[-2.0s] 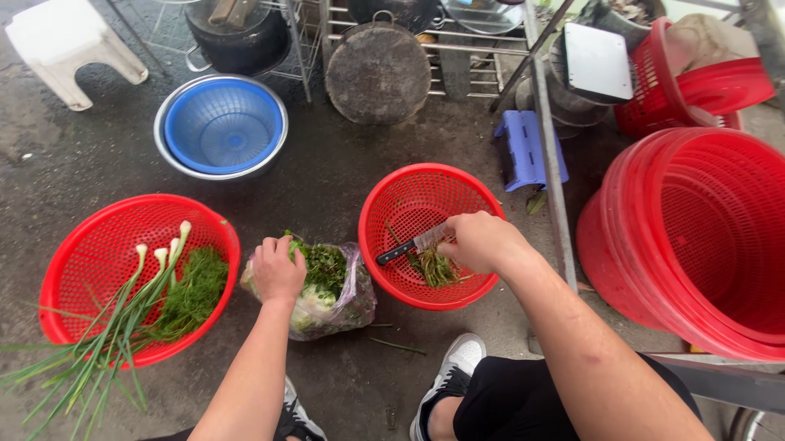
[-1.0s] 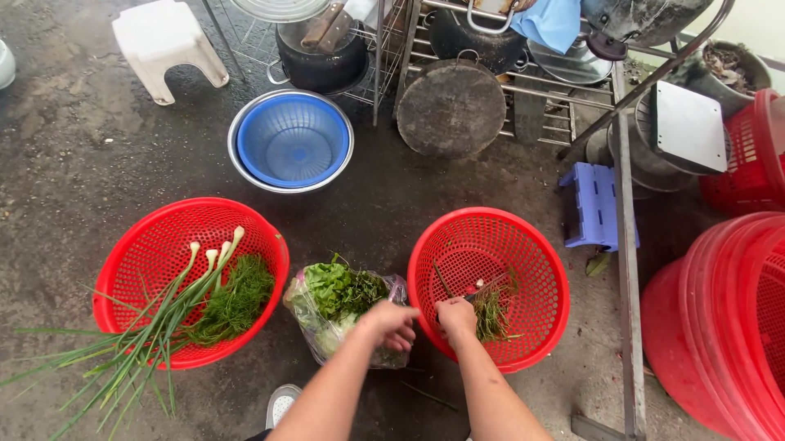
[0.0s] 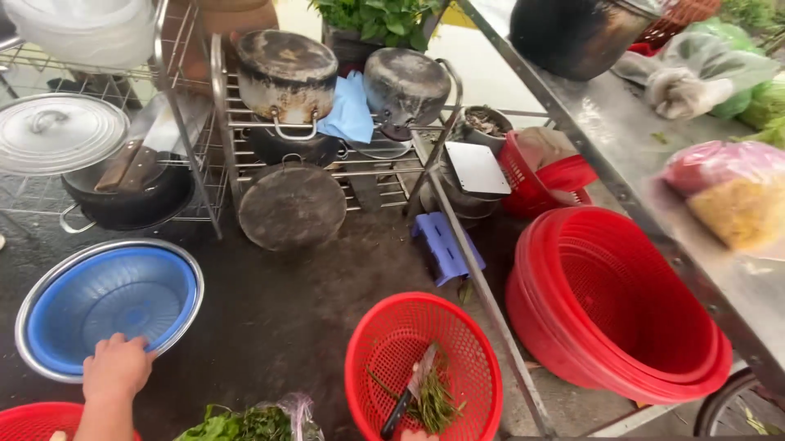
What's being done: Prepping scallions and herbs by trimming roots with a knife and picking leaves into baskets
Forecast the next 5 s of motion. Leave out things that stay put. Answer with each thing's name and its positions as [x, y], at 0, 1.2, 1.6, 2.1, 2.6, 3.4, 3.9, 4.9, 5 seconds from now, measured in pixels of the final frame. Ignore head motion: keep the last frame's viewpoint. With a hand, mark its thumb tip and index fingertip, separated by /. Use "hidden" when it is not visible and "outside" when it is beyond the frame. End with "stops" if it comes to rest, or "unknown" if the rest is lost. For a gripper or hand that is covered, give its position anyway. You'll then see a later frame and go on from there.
black-handled kitchen knife: [408, 392] [408, 392] [408, 392] [408, 392] [408, 392] outside [447, 427] outside outside
small blue plastic colander: [108, 309] [330, 347] [324, 362] [323, 365] [323, 365] [323, 365] [323, 365] [328, 428] [330, 428]
red colander with trimmings: [423, 371] [467, 400] stops
clear plastic bag of greens: [255, 428] [255, 428] outside outside outside outside outside stops
left hand: [156, 351]/[146, 350] [319, 403]/[323, 402] [273, 428]/[254, 419] outside outside outside outside [241, 434]/[239, 429] [247, 415]/[237, 376]
right hand: [456, 423]/[454, 417] outside outside outside outside [418, 437]/[439, 436] [420, 437]/[423, 437] outside outside

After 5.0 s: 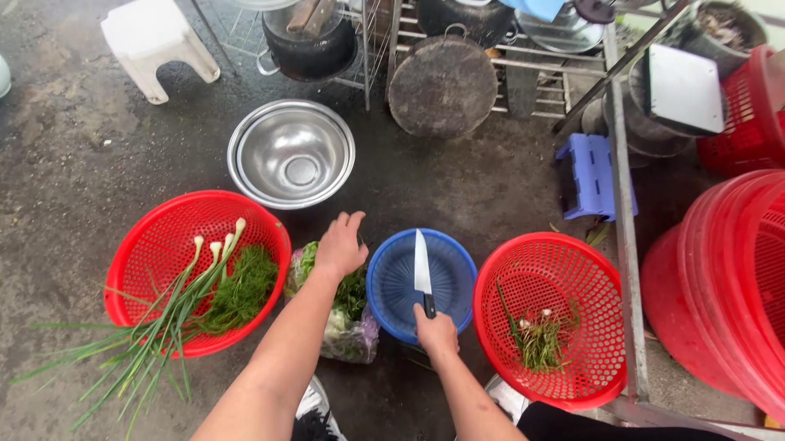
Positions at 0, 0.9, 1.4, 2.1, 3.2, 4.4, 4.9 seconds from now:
black-handled kitchen knife: [424, 284] [471, 310] [421, 309] [444, 275] [424, 309] [448, 275] [432, 290]
small leafy herb sprig: hidden [425, 293] [424, 315] [429, 277] hidden hidden hidden
left hand: [362, 247]/[361, 216] [351, 291]/[352, 287] [407, 350]/[412, 359] [367, 272]/[369, 277] [381, 317]/[380, 323] [337, 296]/[318, 296] [305, 280]/[296, 302]
right hand: [414, 305]/[418, 327] [510, 357]/[455, 315] [431, 326]/[405, 326] [447, 276]/[441, 285] [441, 305]/[449, 380] [465, 280]/[447, 290] [451, 292]/[427, 305]

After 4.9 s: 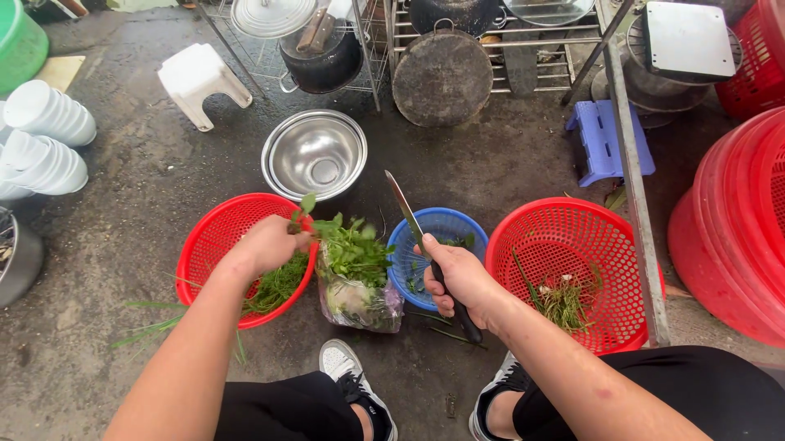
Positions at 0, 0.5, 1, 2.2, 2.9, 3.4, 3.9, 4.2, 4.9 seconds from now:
black-handled kitchen knife: [426, 249] [400, 268] [412, 256] [418, 252] [399, 265] [439, 265] [455, 272] [466, 266] [575, 188]
bunch of leafy herb stems: [326, 230] [354, 230] [382, 236] [387, 236] [380, 237] [323, 223] [405, 319] [431, 353] hidden
left hand: [311, 241]/[307, 261] [324, 242]/[332, 263] [354, 250]/[356, 275] [383, 276]/[362, 280] [383, 259]/[376, 280] [332, 223]/[334, 248] [410, 337]/[388, 339] [437, 361]/[423, 367] [435, 321]/[432, 324]
right hand: [424, 234]/[413, 254] [400, 226]/[418, 306] [418, 219]/[428, 284] [427, 205]/[445, 275] [404, 244]/[414, 291] [440, 255]/[439, 276] [449, 256]/[451, 278] [458, 263]/[475, 278] [569, 188]/[567, 176]

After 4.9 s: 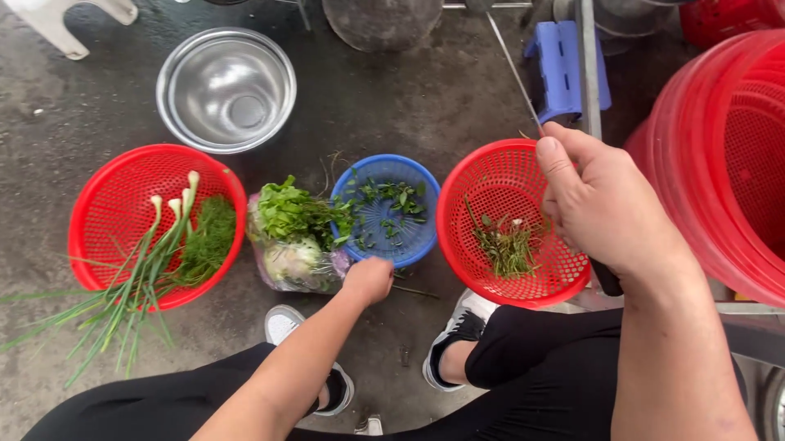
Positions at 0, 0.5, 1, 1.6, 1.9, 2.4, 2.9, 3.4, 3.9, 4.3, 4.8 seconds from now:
black-handled kitchen knife: [547, 141] [541, 134] [532, 133] [536, 161] [536, 168] [488, 186] [482, 182] [478, 182] [471, 189] [438, 187] [399, 178]
branching leafy herb sprig: hidden hidden hidden hidden hidden hidden hidden hidden [330, 185] [330, 152] [344, 167]
left hand: [389, 277]/[385, 279] [387, 287]/[387, 279] [397, 296]/[399, 292] [442, 283]/[457, 253] [407, 277]/[397, 272] [347, 176]/[355, 175] [328, 194]/[335, 197] [318, 195]/[334, 190] [323, 174]/[316, 180] [303, 152]/[306, 160] [306, 190]/[325, 197]
right hand: [541, 143]/[537, 124] [537, 139]/[548, 115] [526, 140]/[538, 113] [512, 158]/[537, 124] [508, 172]/[537, 128] [468, 201]/[489, 151] [460, 199]/[476, 150] [461, 200]/[475, 151] [454, 208]/[470, 162] [424, 202]/[435, 170] [357, 200]/[394, 145]

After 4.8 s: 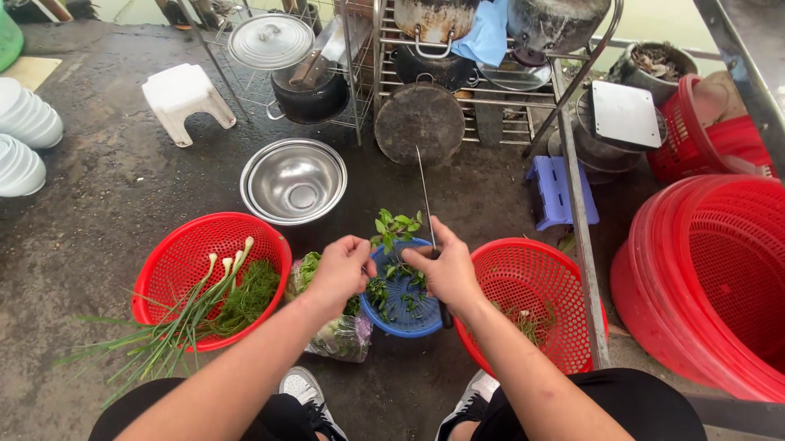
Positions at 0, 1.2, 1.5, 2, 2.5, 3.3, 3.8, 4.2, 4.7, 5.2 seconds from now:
black-handled kitchen knife: [433, 243] [436, 256] [442, 259] [401, 278] [419, 294] [560, 221] [548, 216] [503, 239] [401, 290] [386, 269]
branching leafy herb sprig: [394, 230] [399, 240] [399, 235] [399, 238] [406, 255] hidden hidden hidden hidden hidden
thick bunch of leafy herbs: hidden hidden hidden hidden hidden [367, 286] [373, 288] [375, 248] [401, 272] [392, 281]
left hand: [365, 243]/[376, 251] [395, 269]/[399, 279] [387, 262]/[391, 266] [380, 259]/[380, 267] [376, 277]/[378, 283] [422, 300]/[420, 293] [354, 286]/[353, 284] [358, 256]/[354, 267] [377, 275]/[376, 293] [375, 273]/[374, 295]
right hand: [402, 254]/[431, 220] [402, 263]/[421, 250] [419, 247]/[430, 246] [407, 257]/[408, 321] [410, 266]/[407, 294] [564, 189]/[522, 204] [552, 187]/[513, 200] [504, 211]/[473, 225] [415, 279]/[395, 313] [395, 288]/[395, 313]

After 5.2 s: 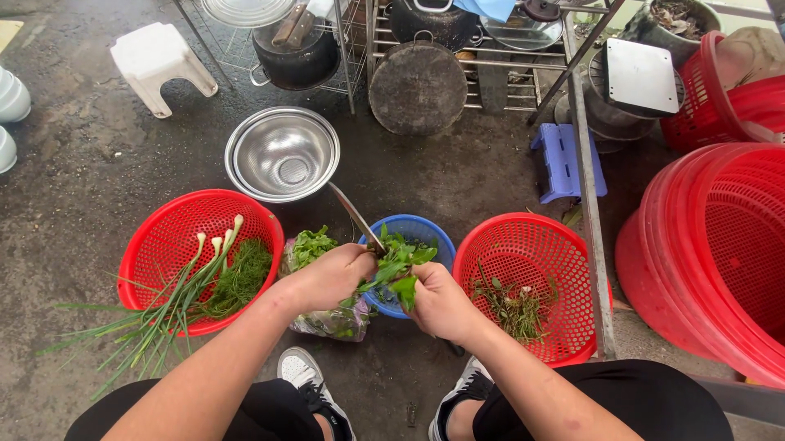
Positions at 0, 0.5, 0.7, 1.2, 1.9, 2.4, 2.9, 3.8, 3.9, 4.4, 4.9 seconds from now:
black-handled kitchen knife: [383, 251] [367, 246] [363, 253] [429, 212] [404, 264] [421, 261] [438, 246] [429, 248] [428, 248] [443, 237] [458, 227]
thick bunch of leafy herbs: [390, 266] [372, 273] [368, 279] [356, 335] [357, 277] [374, 269] [382, 263] [381, 263] [382, 265] [377, 268] [364, 268]
left hand: [371, 256]/[371, 279] [376, 248]/[378, 260] [379, 263]/[383, 268] [354, 293]/[352, 316] [348, 262]/[363, 267] [355, 253]/[364, 262] [387, 264]/[386, 263] [395, 279]/[384, 272] [398, 290]/[386, 275] [379, 297]/[388, 277] [366, 254]/[369, 281]
right hand: [393, 272]/[394, 298] [386, 273]/[376, 253] [382, 278]/[375, 241] [436, 234]/[426, 256] [360, 279]/[394, 244] [382, 275]/[409, 241] [398, 261]/[428, 222] [389, 272]/[418, 228] [389, 272]/[416, 226] [403, 261]/[430, 215] [417, 246]/[448, 207]

